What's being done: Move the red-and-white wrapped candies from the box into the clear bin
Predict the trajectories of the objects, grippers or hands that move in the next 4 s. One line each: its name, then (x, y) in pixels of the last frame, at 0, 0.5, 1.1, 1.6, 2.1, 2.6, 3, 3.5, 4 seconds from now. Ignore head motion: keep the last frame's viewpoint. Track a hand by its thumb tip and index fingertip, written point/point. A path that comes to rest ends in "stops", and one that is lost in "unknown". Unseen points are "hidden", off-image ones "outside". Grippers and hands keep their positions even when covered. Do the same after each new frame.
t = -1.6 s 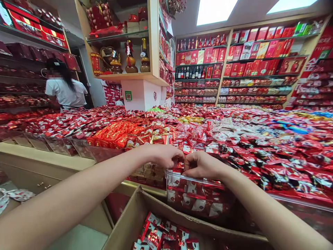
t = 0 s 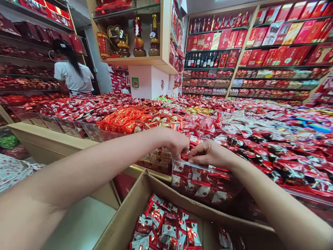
red-and-white wrapped candy: hidden (188, 148) (196, 135) (176, 128) (175, 127) (179, 130) (186, 135) (186, 144) hidden
left hand: (178, 161)/(180, 161) (181, 161)/(186, 157) (197, 142)/(198, 124) (177, 133)/(169, 121) (177, 133)/(166, 119) (181, 134)/(174, 122) (180, 136)/(174, 123) (180, 136)/(178, 128) (182, 135)/(182, 130)
right hand: (190, 162)/(188, 164) (193, 146)/(197, 152) (203, 126)/(199, 130) (195, 152)/(193, 154) (186, 136)/(186, 139) (192, 120)/(190, 119) (191, 130)/(193, 129) (184, 142)/(186, 144) (209, 154)/(200, 154)

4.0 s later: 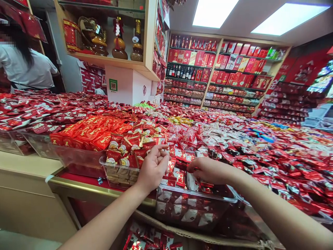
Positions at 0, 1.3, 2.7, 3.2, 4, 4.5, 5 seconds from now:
red-and-white wrapped candy: hidden hidden hidden hidden (211, 249) outside (220, 185)
left hand: (170, 155)/(169, 149) (182, 166)/(190, 159) outside outside outside outside outside
right hand: (197, 174)/(187, 174) (186, 186)/(187, 191) outside outside (220, 231)/(226, 243) outside (225, 178)/(229, 179)

